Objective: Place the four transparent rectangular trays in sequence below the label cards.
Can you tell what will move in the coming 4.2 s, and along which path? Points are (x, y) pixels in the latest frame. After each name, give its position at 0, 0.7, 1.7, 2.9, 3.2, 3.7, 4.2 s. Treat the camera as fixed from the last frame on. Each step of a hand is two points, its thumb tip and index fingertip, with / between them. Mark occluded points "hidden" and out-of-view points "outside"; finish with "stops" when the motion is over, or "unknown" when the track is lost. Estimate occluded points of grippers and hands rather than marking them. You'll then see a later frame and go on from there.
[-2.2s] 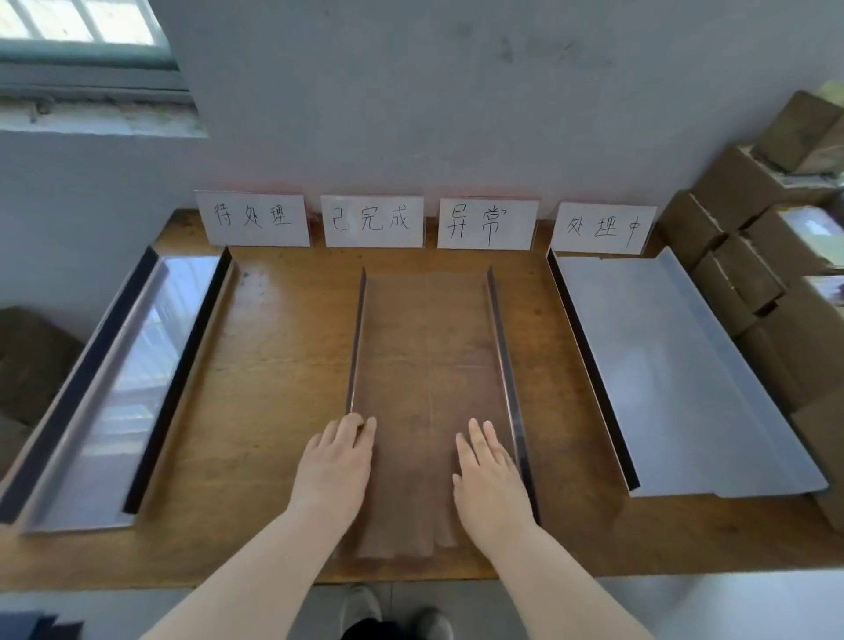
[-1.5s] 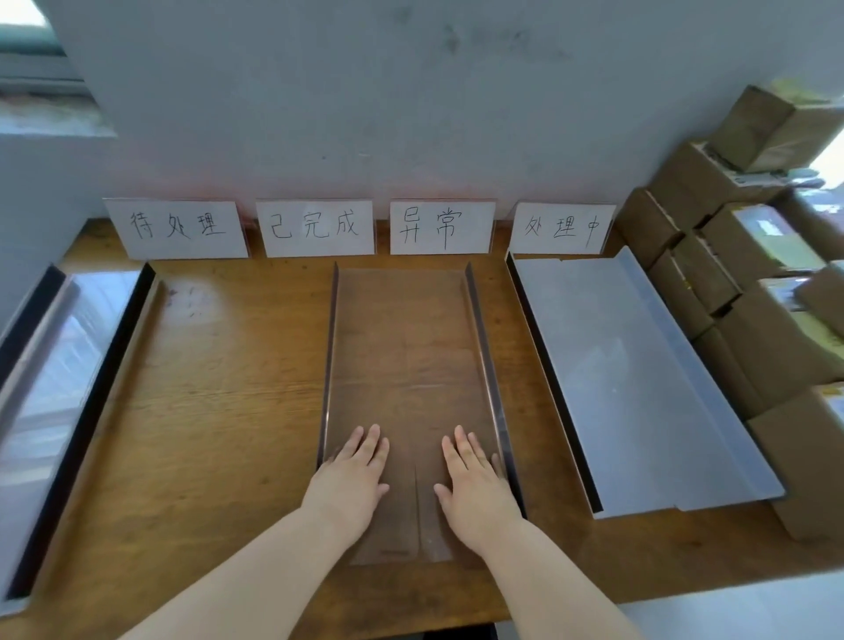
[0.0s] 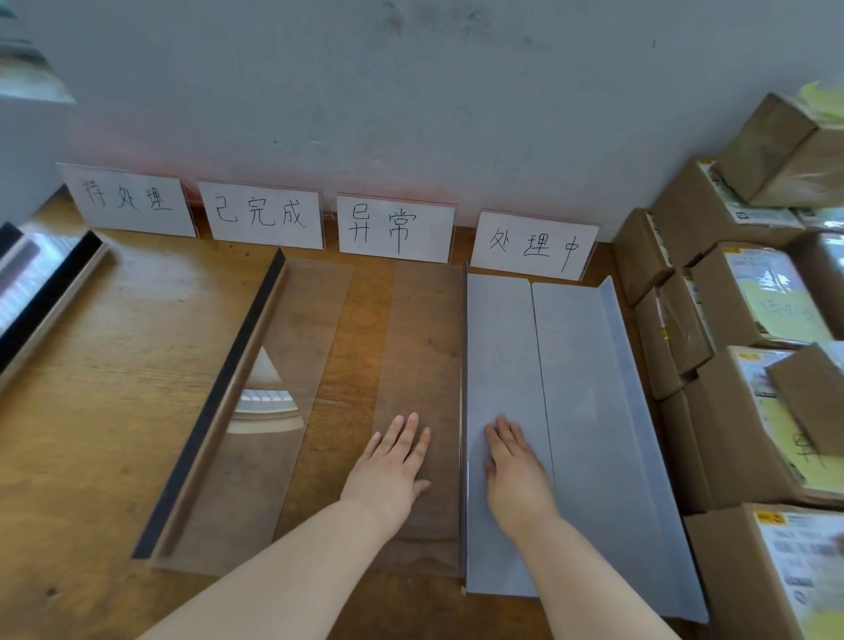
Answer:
clear L-shaped tray panel with black strip: (253, 402) (253, 402) (253, 402) (299, 400) (328, 392) (343, 392) (345, 396)
frosted white L-shaped tray panel: (508, 412) (506, 412) (518, 421) stops
left hand: (427, 471)/(427, 417) (426, 477)/(428, 423) (431, 482)/(436, 428) (306, 452)/(313, 407) (340, 446)/(345, 401) (361, 450)/(360, 400) (361, 445)/(360, 397)
right hand: (491, 447)/(493, 411) (492, 449)/(495, 412) (494, 457)/(502, 418) (412, 453)/(402, 407) (417, 457)/(403, 407) (412, 460)/(402, 410) (408, 449)/(398, 403)

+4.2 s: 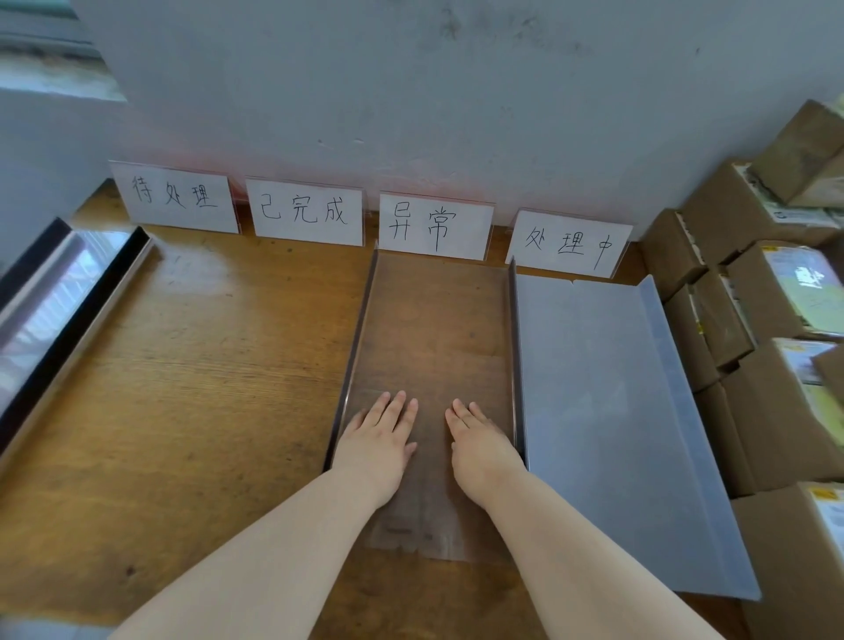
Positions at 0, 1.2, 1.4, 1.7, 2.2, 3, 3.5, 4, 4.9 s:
clear L-shaped tray panel with dark strip: (33, 306) (33, 306) (33, 306) (33, 306) (33, 306) outside outside outside (155, 377)
clear L-shaped tray panel with dark strip: (55, 327) (55, 327) (55, 327) (55, 327) (55, 327) (40, 374) (70, 357) (201, 382) (260, 386)
left hand: (416, 433)/(412, 387) (89, 445)/(96, 391) (67, 467)/(72, 410) (9, 467)/(9, 406) outside outside outside outside (204, 434)/(221, 388)
right hand: (460, 437)/(447, 393) (155, 459)/(190, 406) (152, 481)/(186, 426) (140, 507)/(174, 450) outside/(42, 394) outside outside/(4, 405) (161, 429)/(172, 442) (295, 405)/(309, 376)

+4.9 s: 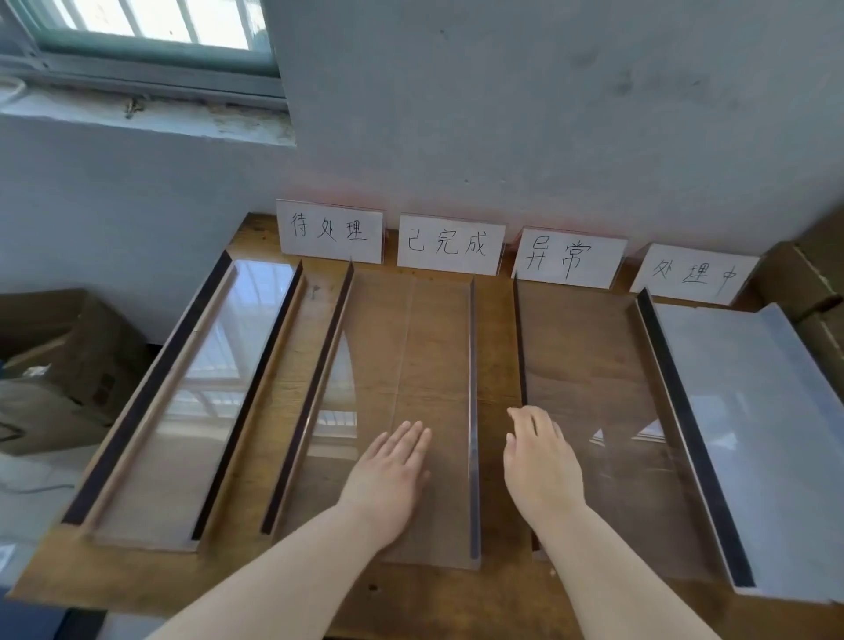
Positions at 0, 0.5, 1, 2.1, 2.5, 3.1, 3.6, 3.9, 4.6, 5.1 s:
clear L-shaped tray panel with dark strip: (353, 402) (353, 402) (353, 402) (353, 402) (353, 402) (353, 401) (397, 394) (403, 397) stops
clear L-shaped tray panel with dark strip: (435, 409) (451, 406) (479, 410) stops
left hand: (427, 456)/(430, 411) (472, 481)/(469, 432) (497, 484)/(494, 434) (498, 486)/(496, 435) (498, 484)/(495, 435) (373, 446)/(370, 407) (409, 442)/(406, 404) (418, 446)/(415, 407) stops
right hand: (509, 428)/(509, 400) (547, 468)/(536, 428) (548, 474)/(535, 428) (544, 475)/(535, 428) (544, 475)/(534, 429) (542, 475)/(533, 432) stops

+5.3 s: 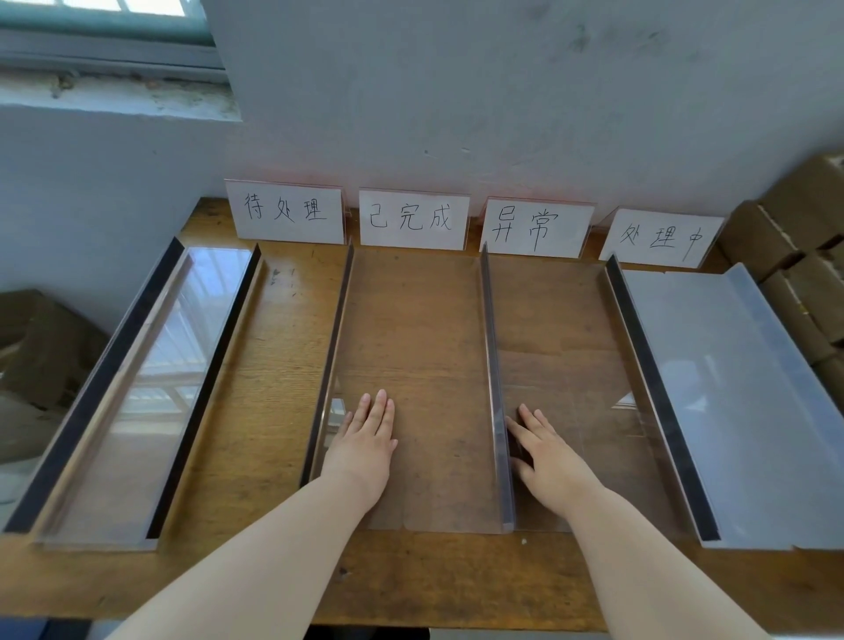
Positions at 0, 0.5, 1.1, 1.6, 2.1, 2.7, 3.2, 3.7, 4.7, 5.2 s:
clear L-shaped tray panel with black edge: (127, 387) (127, 387) (127, 387) (146, 398) (168, 378) (168, 378) (168, 378) (168, 378) (163, 385) (205, 375)
clear L-shaped tray panel with black edge: (169, 392) (169, 392) (169, 392) (173, 404) (219, 391) (270, 375) (287, 378) (290, 379) (275, 384) (291, 379)
left hand: (392, 431)/(387, 390) (381, 414)/(378, 375) (148, 405)/(156, 360) (41, 449)/(63, 381) (190, 426)/(210, 385) (277, 428)/(283, 384) (296, 439)/(301, 393) (298, 442)/(303, 396) (107, 411)/(121, 357) (150, 420)/(170, 380)
right hand: (509, 454)/(504, 406) (490, 396)/(487, 364) (238, 399)/(254, 359) (204, 430)/(226, 375) (259, 400)/(278, 381) (343, 433)/(347, 398) (342, 434)/(346, 396) (343, 435)/(347, 396) (233, 408)/(248, 368) (253, 437)/(264, 388)

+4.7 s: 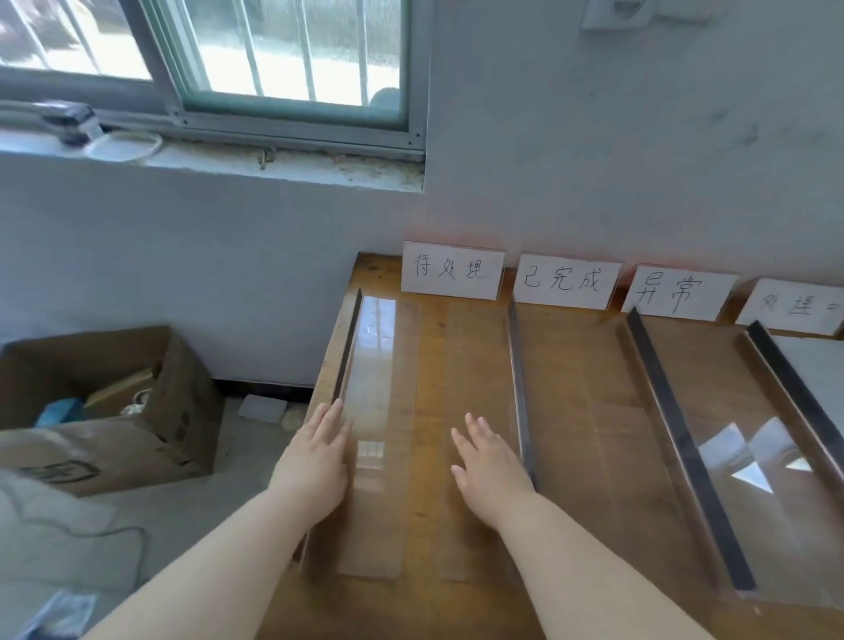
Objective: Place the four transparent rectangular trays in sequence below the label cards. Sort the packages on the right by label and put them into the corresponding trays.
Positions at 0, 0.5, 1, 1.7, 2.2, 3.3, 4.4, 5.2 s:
clear L-shaped tray panel with black edge: (369, 429) (402, 421) (404, 422) (402, 402) stops
clear L-shaped tray panel with black edge: (477, 433) (481, 428) (481, 428) (487, 392) stops
left hand: (344, 452)/(350, 401) (375, 463)/(381, 425) (378, 468)/(384, 429) (516, 456)/(523, 401) outside outside outside outside
right hand: (456, 455)/(457, 416) (464, 485)/(461, 436) (463, 484)/(462, 437) (559, 462)/(567, 412) outside outside outside outside

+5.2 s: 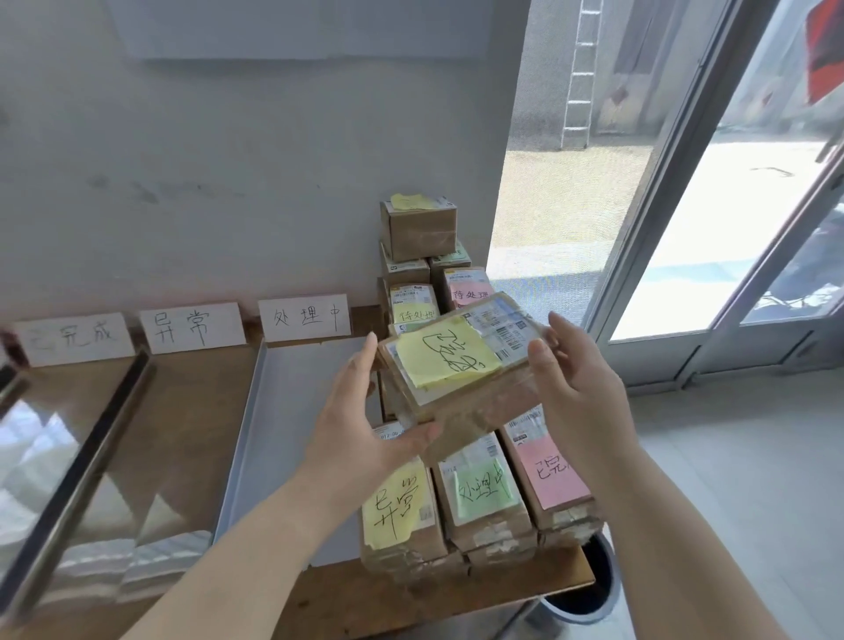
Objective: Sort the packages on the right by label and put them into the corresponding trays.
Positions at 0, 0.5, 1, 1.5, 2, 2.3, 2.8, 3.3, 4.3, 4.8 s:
cardboard package with yellow 已完成 note: (464, 372) (379, 327) (275, 349) (337, 374) (350, 382) (345, 377) (332, 368) (257, 387) (96, 411) (147, 413)
cardboard package with green 处理中 note: (441, 346) (441, 346) (441, 346) (448, 349) (448, 348) (441, 338) (426, 313) (370, 317) (144, 401) (180, 399)
left hand: (446, 427)/(374, 321) (317, 333)/(310, 303) (231, 366)/(251, 355) (299, 355)/(310, 368) (319, 359)/(331, 377) (315, 361)/(325, 374) (302, 361)/(313, 363) (214, 393)/(225, 384) outside/(3, 411) (51, 408)/(77, 409)
right hand: (535, 338)/(548, 302) (411, 293)/(433, 251) (438, 302)/(459, 271) (497, 340)/(508, 346) (490, 336)/(490, 337) (482, 331)/(488, 321) (464, 310)/(474, 294) (406, 300)/(417, 285) (131, 358)/(150, 353) (159, 393)/(186, 371)

